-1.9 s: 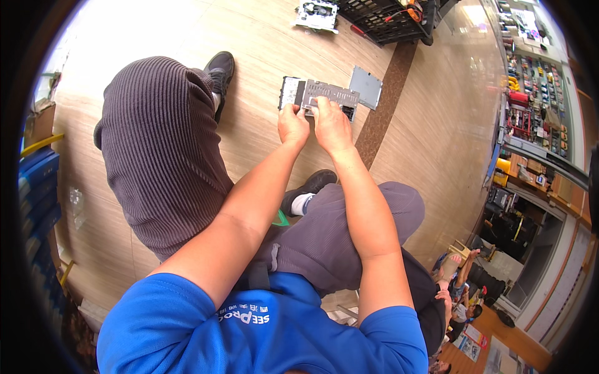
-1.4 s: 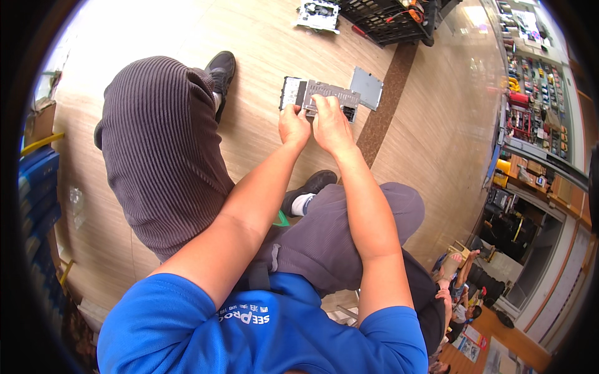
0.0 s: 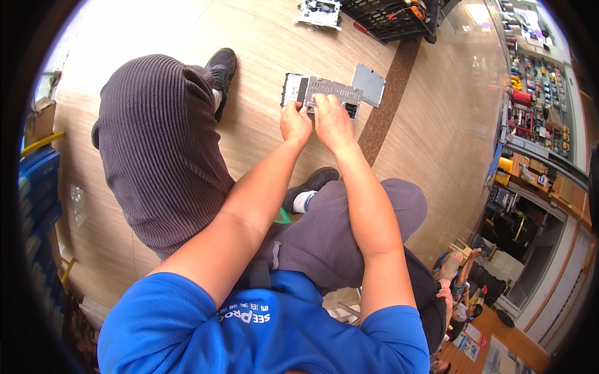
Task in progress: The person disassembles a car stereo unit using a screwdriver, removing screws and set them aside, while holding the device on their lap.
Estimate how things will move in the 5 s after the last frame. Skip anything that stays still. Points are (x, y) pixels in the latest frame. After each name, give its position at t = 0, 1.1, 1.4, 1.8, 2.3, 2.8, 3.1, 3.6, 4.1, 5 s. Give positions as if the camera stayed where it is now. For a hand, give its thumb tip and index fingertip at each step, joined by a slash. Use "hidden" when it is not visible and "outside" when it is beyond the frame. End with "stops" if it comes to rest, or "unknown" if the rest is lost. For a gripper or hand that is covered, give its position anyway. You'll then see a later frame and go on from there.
green-handled screwdriver: (314, 107) (404, 99) (453, 135) (463, 147) (469, 144) (469, 148) (457, 136) (373, 113) (349, 89) hidden
left hand: (305, 107)/(300, 106) (306, 109)/(294, 100) (307, 111)/(305, 82) (300, 112)/(322, 78) (293, 104)/(324, 78) (300, 100)/(322, 75) (425, 102)/(457, 96) (404, 78)/(433, 65) (387, 101)/(384, 51) (391, 101)/(411, 81)
right hand: (316, 110)/(317, 101) (407, 100)/(406, 97) (451, 136)/(451, 130) (462, 148)/(461, 140) (470, 148)/(465, 140) (474, 151)/(473, 139) (460, 137)/(460, 129) (364, 111)/(364, 113) (348, 91)/(348, 92) (356, 109)/(353, 114)

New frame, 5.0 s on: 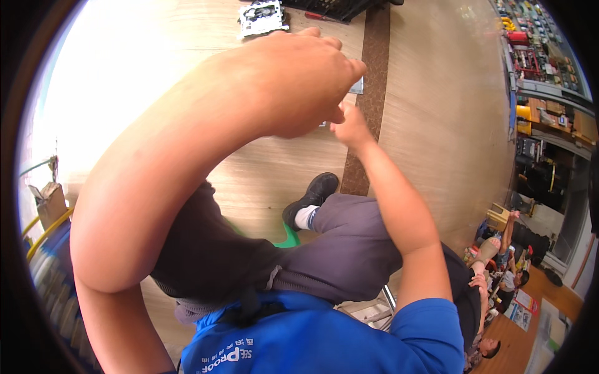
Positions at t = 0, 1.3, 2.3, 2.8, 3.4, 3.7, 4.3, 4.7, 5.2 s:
green-handled screwdriver: hidden (309, 111) (312, 110) (307, 111) (331, 105) (340, 118) (319, 121) (314, 126) (316, 127)
left hand: (320, 107)/(344, 68) (338, 101)/(340, 72) (321, 92)/(332, 61) (328, 95)/(318, 80) (324, 93)/(334, 62) (331, 100)/(344, 67) (316, 116)/(330, 80) (332, 125)/(348, 92) (333, 127)/(349, 94)
right hand: (326, 111)/(326, 117) (308, 117)/(312, 115) (308, 116)/(314, 114) (306, 119)/(310, 117) (333, 110)/(331, 103) (345, 124)/(342, 113) (327, 120)/(321, 118) stops

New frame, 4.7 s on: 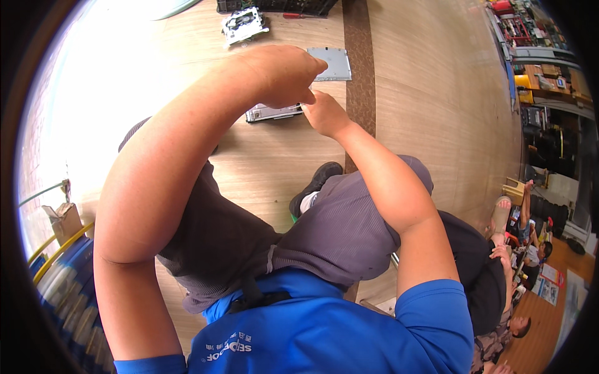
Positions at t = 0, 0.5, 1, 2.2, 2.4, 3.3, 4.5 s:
left hand: (303, 97)/(315, 67) (305, 98)/(316, 68) (307, 102)/(313, 79) (306, 121)/(318, 92) (318, 125)/(322, 102) (299, 101)/(305, 78) (295, 101)/(308, 73)
right hand: (306, 105)/(302, 101) (307, 105)/(305, 101) (297, 114)/(297, 100) (294, 113)/(287, 100) (303, 112)/(297, 92) (301, 106)/(297, 102) (305, 108)/(295, 99)

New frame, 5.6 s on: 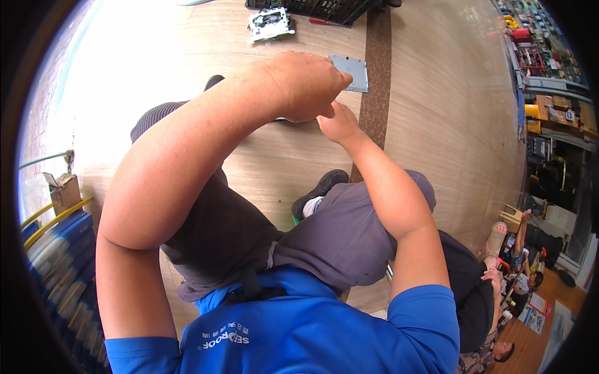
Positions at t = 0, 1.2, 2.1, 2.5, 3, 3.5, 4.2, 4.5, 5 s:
right hand: (322, 113)/(316, 104) (317, 110)/(314, 102) (318, 111)/(317, 104) (320, 110)/(317, 103) (318, 110)/(316, 101) (319, 111)/(315, 104) (313, 111)/(310, 108) stops

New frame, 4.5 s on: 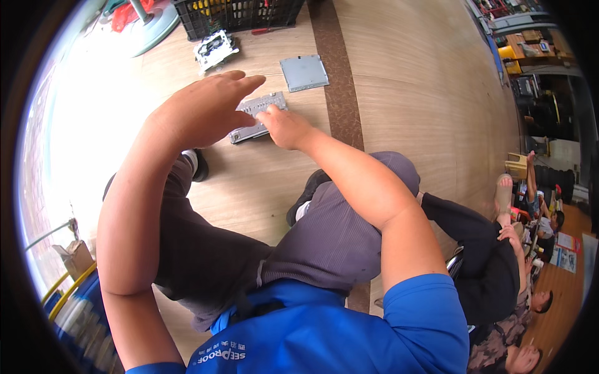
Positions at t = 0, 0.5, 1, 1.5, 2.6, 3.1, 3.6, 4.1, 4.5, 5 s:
green-handled screwdriver: hidden hidden hidden hidden (302, 98) (288, 81) (280, 81) (300, 51) (299, 46) (303, 94)
left hand: (243, 119)/(258, 77) (247, 119)/(258, 78) (245, 121)/(258, 80) (245, 122)/(257, 82) (218, 129)/(240, 82) (226, 126)/(247, 78) (233, 121)/(248, 78) (243, 106)/(251, 74) (283, 66)/(276, 70) (269, 99)/(267, 110)
right hand: (271, 124)/(266, 121) (267, 122)/(265, 121) (267, 121)/(266, 121) (268, 122)/(270, 122) (301, 103)/(303, 104) (289, 85)/(290, 86) (289, 85)/(290, 86) (284, 56)/(284, 59) (279, 51)/(281, 54) (275, 101)/(272, 99)

